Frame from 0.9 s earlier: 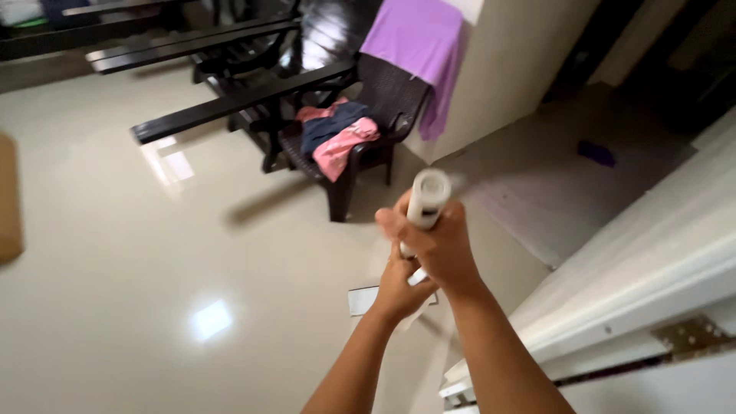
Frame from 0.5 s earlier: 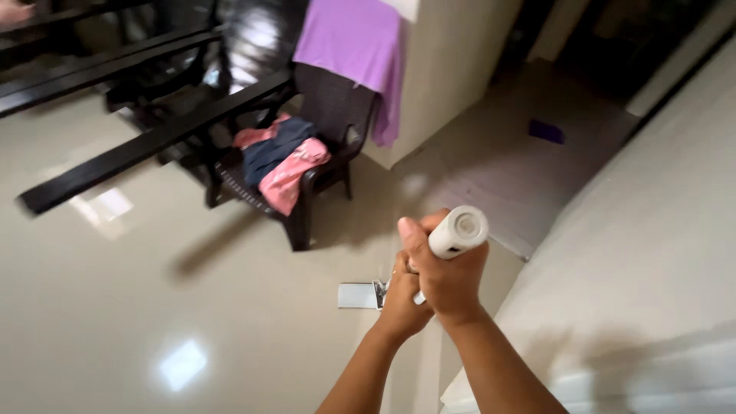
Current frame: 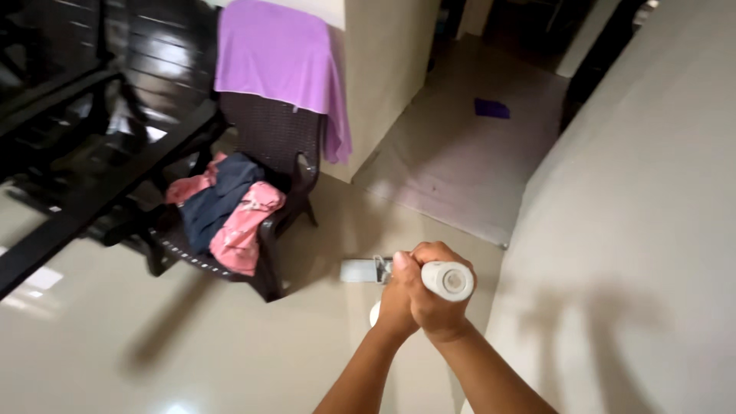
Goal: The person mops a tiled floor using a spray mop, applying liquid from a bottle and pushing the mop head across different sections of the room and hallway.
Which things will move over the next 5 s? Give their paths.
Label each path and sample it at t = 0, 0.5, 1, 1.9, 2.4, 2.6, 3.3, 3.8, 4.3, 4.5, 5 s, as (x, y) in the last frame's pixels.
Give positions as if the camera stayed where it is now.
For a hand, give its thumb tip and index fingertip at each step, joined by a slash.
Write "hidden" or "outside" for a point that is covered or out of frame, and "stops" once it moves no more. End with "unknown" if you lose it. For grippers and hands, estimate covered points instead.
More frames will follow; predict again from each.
white flat mop with long handle: (416, 276) (418, 266) (454, 228) (504, 265) (522, 227) (509, 211) (494, 231) (479, 199) (512, 214) (548, 223) (515, 235)
white spray bottle: (378, 313) (391, 298) (374, 300) (400, 293) (446, 287) (457, 271) (464, 296) (472, 291) (507, 293) (538, 284) (510, 284)
left hand: (441, 280)/(433, 265) (438, 287)/(420, 254) (429, 289)/(425, 280) (409, 255)/(398, 246) (463, 258)/(452, 240) (473, 239)/(462, 226) (477, 269)/(466, 253) (485, 284)/(475, 263) (526, 283)/(525, 261) (558, 274)/(557, 247) (534, 282)/(533, 266)
right hand: (400, 257)/(411, 268) (404, 265)/(415, 271) (434, 259)/(441, 266) (563, 331)/(572, 342) (512, 227)/(525, 231) (498, 210)/(504, 214) (512, 249)/(518, 254) (497, 223)/(497, 221) (537, 223)/(539, 226) (605, 189)/(609, 200) (578, 247)/(581, 258)

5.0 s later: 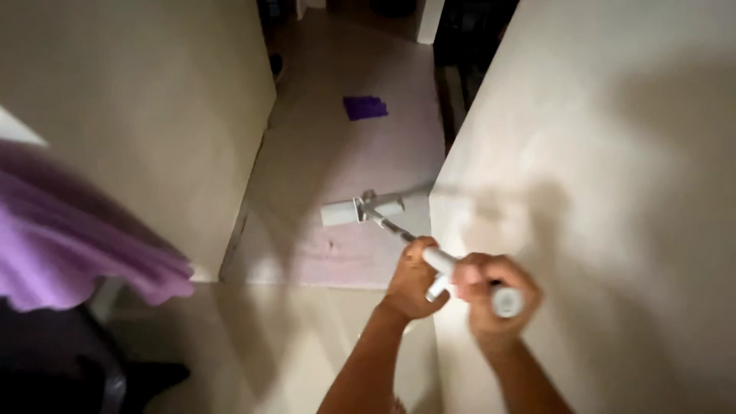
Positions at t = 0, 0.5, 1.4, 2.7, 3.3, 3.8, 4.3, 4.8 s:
white flat mop with long handle: (414, 241) (392, 228) (370, 233) (438, 262) (462, 246) (348, 222) (310, 228) (241, 239)
white spray bottle: (420, 299) (378, 292) (338, 300) (428, 325) (445, 292) (316, 271) (334, 273) (260, 300)
left hand: (448, 296)/(448, 275) (422, 274)/(422, 255) (363, 279)/(367, 242) (450, 297)/(444, 275) (470, 284)/(472, 261) (357, 263)/(365, 241) (352, 267)/(351, 251) (290, 265)/(286, 248)
right hand: (474, 269)/(478, 283) (435, 263)/(441, 269) (461, 208)/(456, 214) (609, 239)/(601, 263) (544, 191)/(548, 214) (419, 204)/(422, 216) (355, 208)/(363, 234) (249, 235)/(261, 252)

